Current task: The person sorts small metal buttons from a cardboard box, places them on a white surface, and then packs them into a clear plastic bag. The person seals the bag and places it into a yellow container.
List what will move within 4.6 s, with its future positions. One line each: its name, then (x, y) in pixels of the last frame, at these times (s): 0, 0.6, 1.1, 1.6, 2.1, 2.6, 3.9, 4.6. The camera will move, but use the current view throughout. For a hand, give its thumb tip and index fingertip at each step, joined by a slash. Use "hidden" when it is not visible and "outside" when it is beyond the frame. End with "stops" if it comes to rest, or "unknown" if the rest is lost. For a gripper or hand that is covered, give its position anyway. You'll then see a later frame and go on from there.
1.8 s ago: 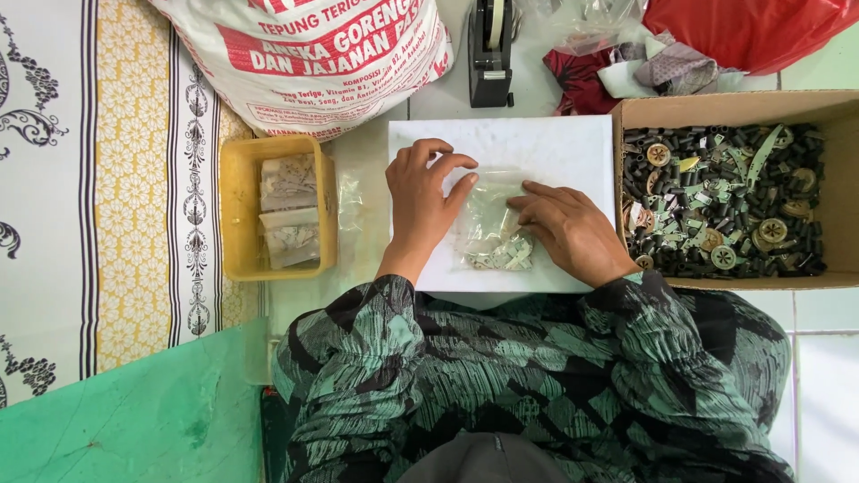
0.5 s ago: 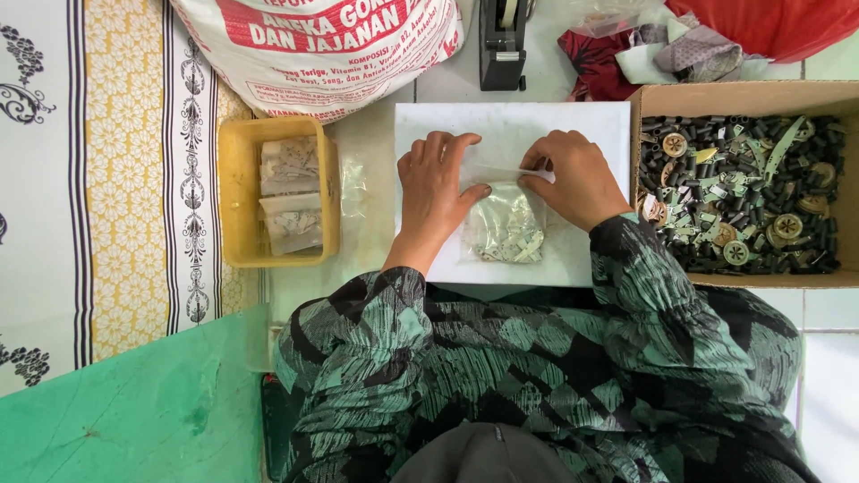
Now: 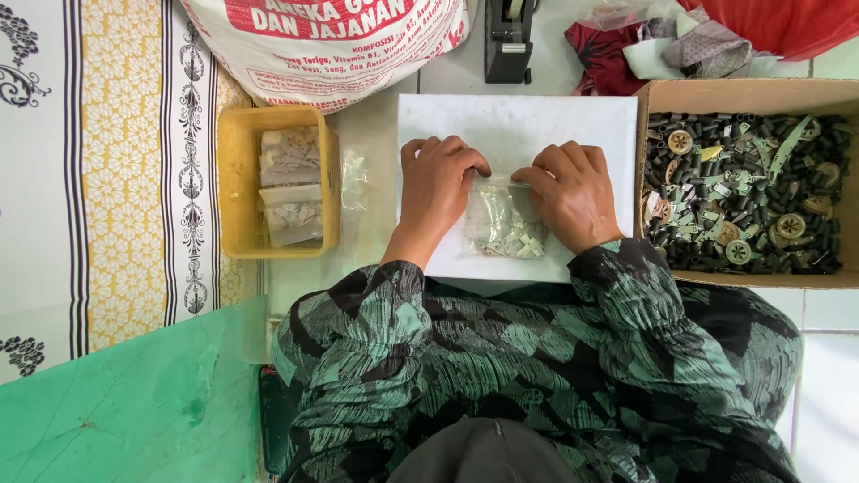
left hand: (468, 172)/(480, 176) (486, 184)/(487, 173) (485, 181)/(490, 165) (490, 186)/(491, 173) (499, 212)/(499, 208) (482, 191)/(490, 183) (492, 200)/(492, 214) (486, 201)/(492, 208)
right hand: (531, 170)/(524, 176) (532, 197)/(526, 174) (535, 178)/(538, 171) (534, 199)/(531, 190) (530, 215)/(536, 203) (538, 185)/(538, 179) (524, 46)/(532, 47) (542, 84)/(542, 72)

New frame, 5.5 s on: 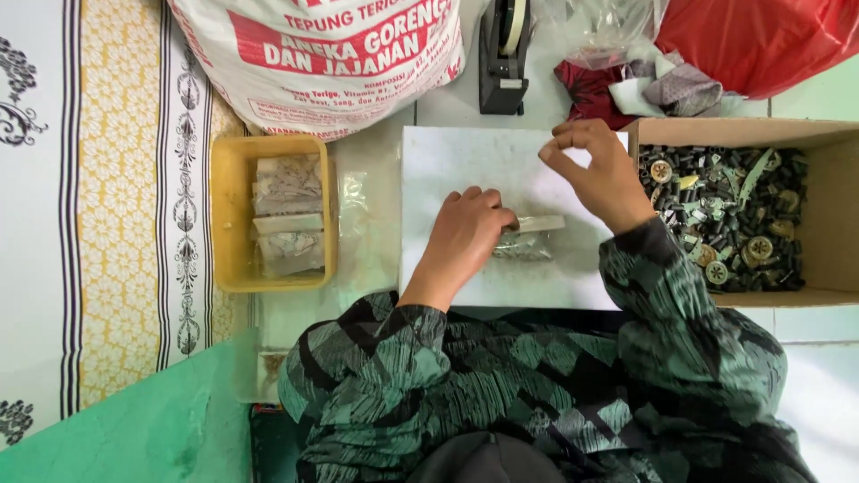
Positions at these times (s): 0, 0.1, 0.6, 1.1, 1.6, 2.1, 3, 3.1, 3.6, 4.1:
small clear plastic bag of metal pieces: (526, 237) (523, 234) (513, 232) (513, 233) (513, 235) (516, 233) (517, 246) (526, 240) (534, 200) (520, 211)
piece of clear tape: (544, 153) (547, 196) (532, 226) (527, 223) (524, 223) hidden hidden hidden hidden hidden
left hand: (495, 228)/(507, 227) (495, 227)/(505, 223) (497, 217)/(506, 221) (497, 213)/(509, 219) (499, 217)/(509, 222) (497, 220)/(497, 205) (512, 213)/(514, 192) (513, 207)/(512, 188) (525, 200)/(532, 187) (518, 211)/(523, 155)
right hand: (545, 154)/(547, 152) (548, 195)/(550, 196) (544, 231)/(541, 231) (534, 229)/(543, 228) (537, 226)/(531, 213) (523, 259)/(539, 201) (535, 253)/(547, 245) (547, 248)/(556, 240) (536, 239)/(543, 229) (567, 231)/(581, 198)

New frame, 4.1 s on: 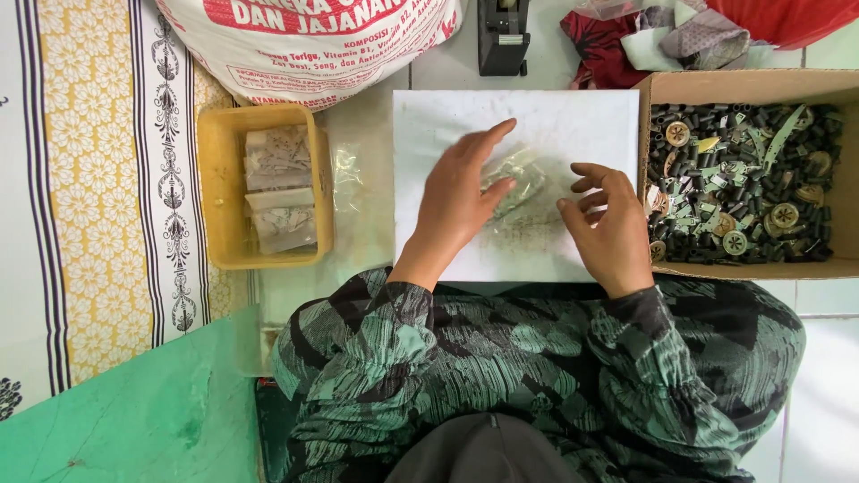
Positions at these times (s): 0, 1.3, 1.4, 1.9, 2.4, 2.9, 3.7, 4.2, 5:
small clear plastic bag of metal pieces: (515, 184) (517, 196) (483, 187) (253, 170) (269, 185) stops
lilac patterned cloth scrap: (705, 38) (705, 38) (705, 38) (705, 38) (705, 38) (705, 38) (705, 38) (696, 51) (597, 279)
left hand: (510, 183)/(513, 123) (483, 209)/(480, 160) (435, 200)/(430, 156) (216, 192)/(161, 156) (169, 152)/(111, 123) (463, 137)/(485, 123) (548, 161)/(506, 96) (517, 143)/(483, 77) (574, 350)/(564, 259)
right hand: (563, 204)/(578, 168) (522, 201)/(532, 168) (485, 192)/(493, 160) (276, 195)/(272, 145) (368, 193)/(335, 184) (532, 237)/(530, 240) (754, 57)/(775, 33) (706, 38)/(732, 63) (598, 282)/(611, 213)

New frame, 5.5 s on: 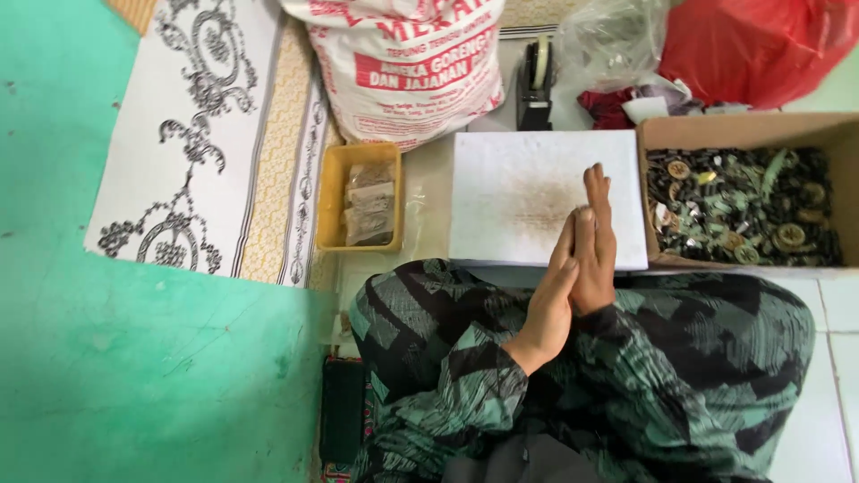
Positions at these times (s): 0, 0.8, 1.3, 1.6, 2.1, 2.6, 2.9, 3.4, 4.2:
lilac patterned cloth scrap: (600, 227) (572, 304) (571, 347) (618, 305) (594, 320) (572, 306) (589, 283) (606, 295) (631, 226)
left hand: (570, 258)/(567, 212) (564, 265)/(557, 217) (589, 290)/(619, 253) (615, 291)/(641, 257) (581, 295)/(589, 268) (558, 280)/(568, 287) (510, 257)/(522, 256) (583, 308)/(599, 286) (639, 244)/(635, 233)
right hand: (580, 221)/(585, 177) (607, 316)/(585, 261) (616, 365)/(584, 308) (640, 300)/(664, 245) (622, 327)/(638, 320) (609, 326)/(613, 323) (658, 292)/(650, 288) (635, 301)/(635, 275) (646, 230)/(644, 210)

